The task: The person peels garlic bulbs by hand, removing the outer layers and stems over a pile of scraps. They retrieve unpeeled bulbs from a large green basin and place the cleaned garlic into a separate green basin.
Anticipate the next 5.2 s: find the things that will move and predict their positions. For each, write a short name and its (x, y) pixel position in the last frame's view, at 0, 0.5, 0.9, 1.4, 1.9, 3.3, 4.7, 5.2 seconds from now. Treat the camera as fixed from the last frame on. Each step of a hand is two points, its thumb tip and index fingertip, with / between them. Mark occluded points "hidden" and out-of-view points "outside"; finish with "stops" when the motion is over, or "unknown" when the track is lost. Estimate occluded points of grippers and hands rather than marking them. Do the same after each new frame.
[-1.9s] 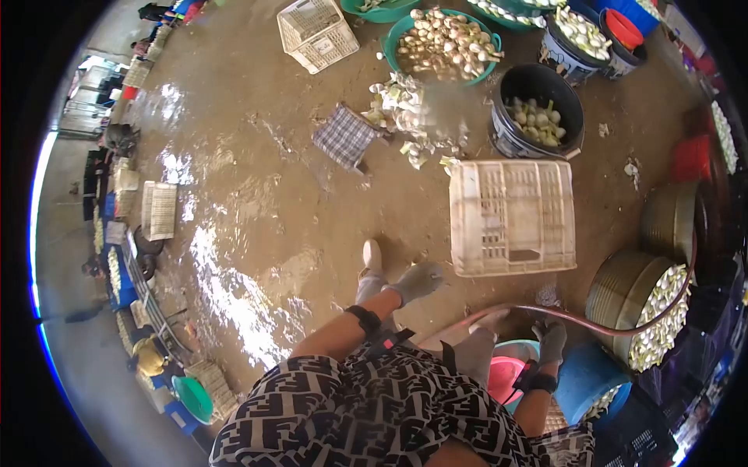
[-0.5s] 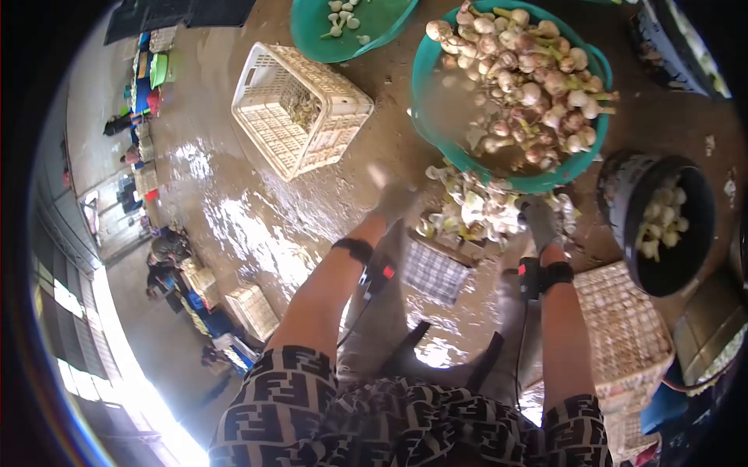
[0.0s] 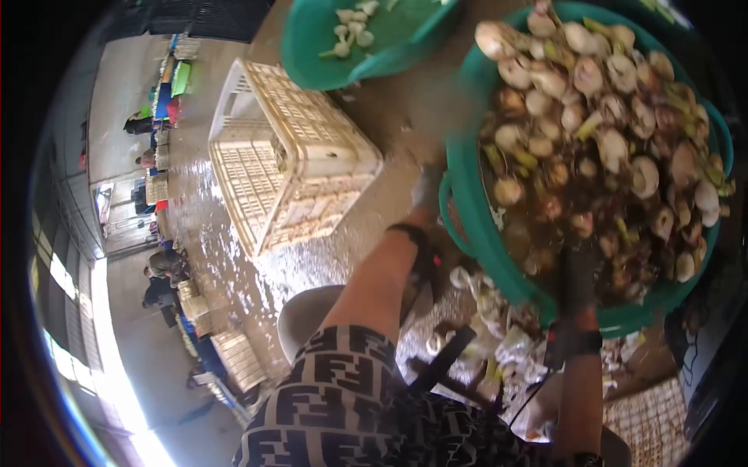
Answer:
garlic bulb: hidden (543, 307) (512, 417) (532, 390) (547, 336) (563, 284) hidden hidden
garlic bulb: hidden hidden hidden hidden hidden hidden (542, 341) (528, 328)
left hand: (451, 178)/(445, 166) (352, 167)/(314, 86) (507, 438)/(527, 420) (523, 401)/(537, 384) (555, 331)/(561, 314) (551, 269)/(561, 272) (542, 353)/(555, 326) (521, 310)/(535, 322)
right hand: (562, 255)/(562, 250) (545, 332)/(558, 316) (514, 424)/(531, 417) (546, 392)/(535, 383) (554, 359)/(565, 339) (575, 321)/(588, 307) (558, 356)/(555, 351) (547, 341)/(557, 331)

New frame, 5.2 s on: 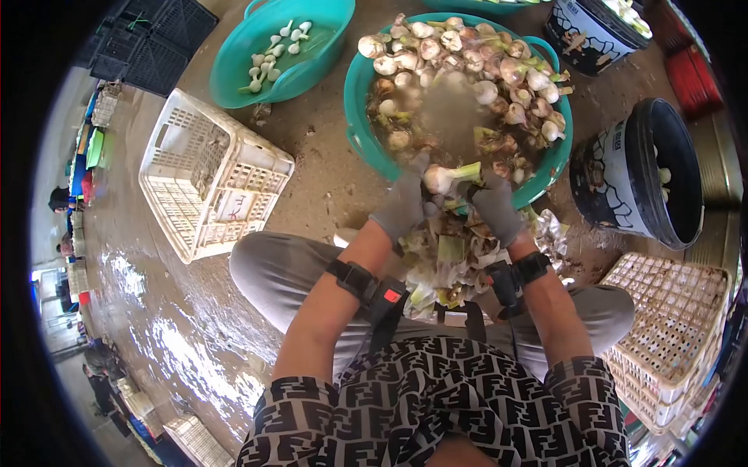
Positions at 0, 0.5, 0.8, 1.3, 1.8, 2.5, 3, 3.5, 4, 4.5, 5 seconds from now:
garlic bulb: (441, 179) (454, 178) (453, 185) (311, 29) hidden hidden hidden hidden hidden hidden hidden
garlic bulb: hidden hidden hidden hidden hidden (464, 181) (459, 176) (462, 188) (473, 185) (474, 200) (470, 188)
left hand: (425, 155)/(443, 170) (442, 155)/(436, 167) (458, 173)/(449, 174) (304, 56)/(328, 47) (454, 149)/(439, 127) (479, 198)/(467, 161) (457, 164)/(463, 176) (465, 172)/(462, 170) (467, 166)/(463, 167) (478, 187)/(470, 180) (469, 169)/(466, 169)
right hand: (461, 185)/(465, 178) (475, 197)/(473, 191) (485, 203)/(489, 193) (518, 207)/(520, 192) (498, 144)/(500, 130) (481, 194)/(482, 184) (481, 198)/(481, 189) (498, 203)/(499, 198) (512, 207)/(513, 187) (503, 202)/(508, 195) (500, 207)/(501, 192)

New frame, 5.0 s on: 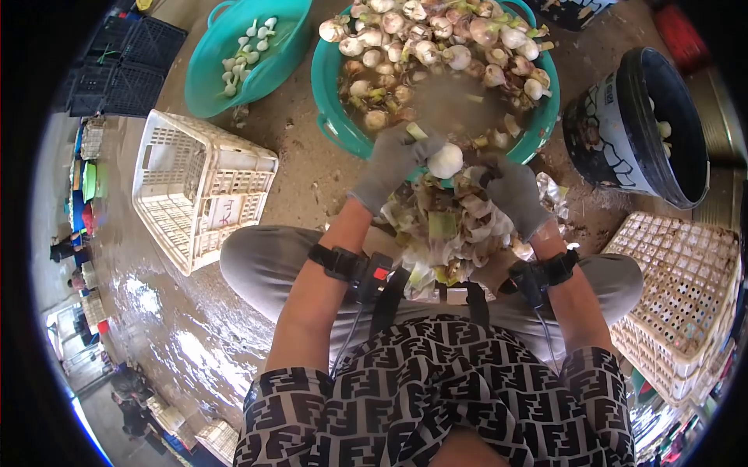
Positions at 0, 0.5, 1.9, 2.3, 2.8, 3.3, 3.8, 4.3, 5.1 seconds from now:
garlic bulb: (444, 160) (444, 160) (446, 145) (414, 135) (661, 93) hidden hidden hidden hidden
garlic bulb: hidden hidden hidden hidden hidden (463, 164) (457, 158) (448, 152) (477, 188)
left hand: (440, 141)/(438, 141) (444, 148)/(440, 142) (419, 126)/(431, 128) (391, 124)/(400, 127) (470, 156)/(467, 130) (472, 164)/(467, 140) (470, 172)/(459, 142) (446, 140)/(456, 146) (474, 179)/(472, 171)
right hand: (483, 176)/(484, 160) (489, 177)/(494, 168) (464, 159)/(466, 150) (476, 202)/(470, 167) (606, 112)/(590, 95) (479, 142)/(479, 155) (479, 173)/(479, 163) (476, 175)/(474, 163) (524, 175)/(528, 167)

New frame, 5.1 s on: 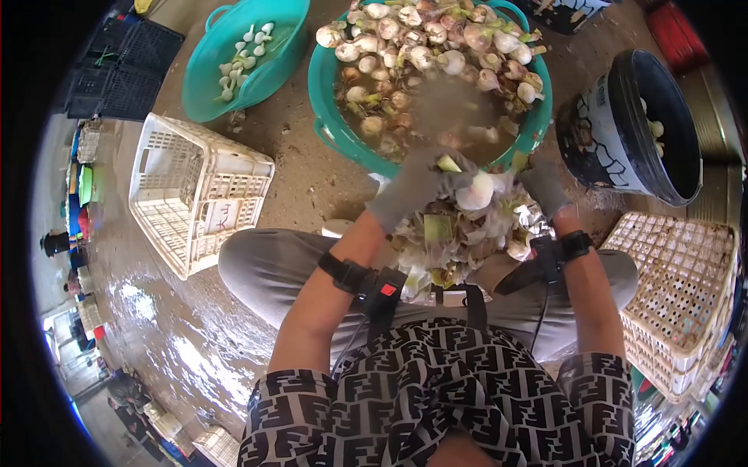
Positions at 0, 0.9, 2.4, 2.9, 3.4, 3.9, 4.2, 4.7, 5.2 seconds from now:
garlic bulb: (472, 190) (647, 113) hidden hidden hidden hidden hidden hidden hidden
garlic bulb: hidden (464, 142) (450, 158) (461, 158) (438, 147) (563, 108) (657, 108) hidden hidden
garlic bulb: hidden hidden hidden hidden hidden hidden (451, 61) (446, 158) (454, 157)
left hand: (469, 180)/(467, 173) (471, 154)/(462, 132) (438, 135)/(452, 143) (464, 146)/(450, 146) (419, 129)/(427, 128) (453, 85)/(446, 65) (437, 74)/(428, 48) (453, 173)/(444, 134) (460, 170)/(453, 140)
right hand: (517, 177)/(522, 169) (525, 147)/(523, 134) (480, 180)/(479, 173) (496, 173)/(490, 162) (539, 197)/(537, 187) (580, 127)/(555, 104) (584, 128)/(563, 109) (467, 161)/(460, 157) (475, 175)/(472, 165)

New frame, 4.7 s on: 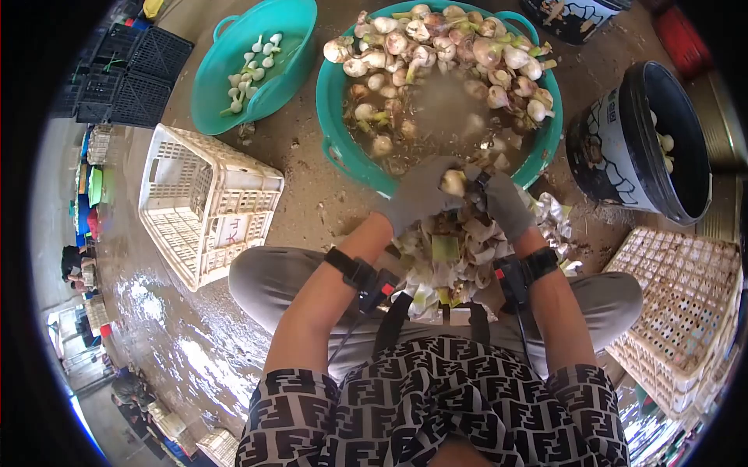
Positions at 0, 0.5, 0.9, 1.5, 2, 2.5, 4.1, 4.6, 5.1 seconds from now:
garlic bulb: (453, 182) (462, 183) (454, 178) (463, 195) (456, 185) (480, 199) (664, 116) hidden hidden
garlic bulb: hidden hidden hidden hidden hidden hidden (471, 175) (470, 178) (470, 192)
left hand: (460, 199)/(452, 157) (467, 197)/(461, 166) (452, 170)/(457, 174) (451, 169)/(449, 175) (439, 173)/(443, 166) (463, 190)/(467, 182) (476, 177)/(475, 151) (479, 199)/(469, 167) (478, 206)/(473, 180)
right hand: (475, 185)/(468, 181) (482, 200)/(480, 190) (481, 196)/(477, 189) (493, 200)/(491, 195) (539, 202)/(541, 186) (505, 195)/(511, 191) (669, 144)/(636, 110) (490, 194)/(491, 191) (488, 198)/(485, 200)

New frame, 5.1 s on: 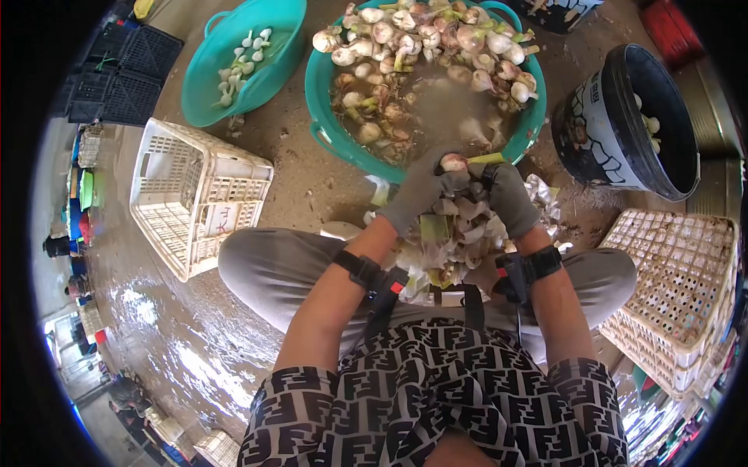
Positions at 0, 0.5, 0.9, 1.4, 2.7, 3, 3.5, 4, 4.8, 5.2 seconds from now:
garlic bulb: (456, 165) (448, 156) (457, 161) (460, 161) (648, 105) hidden hidden hidden hidden hidden
garlic bulb: (472, 128) (472, 128) (472, 128) (472, 128) (472, 128) (465, 125) (447, 141) (451, 163) stops
left hand: (464, 177)/(458, 154) (451, 148)/(452, 153) (448, 150)/(433, 147) (445, 156)/(447, 149) (451, 179)/(450, 173) (459, 182)/(458, 173) (458, 174)/(451, 132) (461, 183)/(454, 151) (438, 146)/(453, 146) (434, 141)/(453, 145)
right hand: (474, 170)/(471, 173) (471, 174)/(470, 165) (482, 182)/(479, 175) (533, 200)/(541, 184) (586, 110)/(577, 96) (467, 137)/(474, 129) (486, 143)/(473, 146) (470, 164)/(468, 159) (469, 171)/(471, 163) (480, 179)/(477, 165)

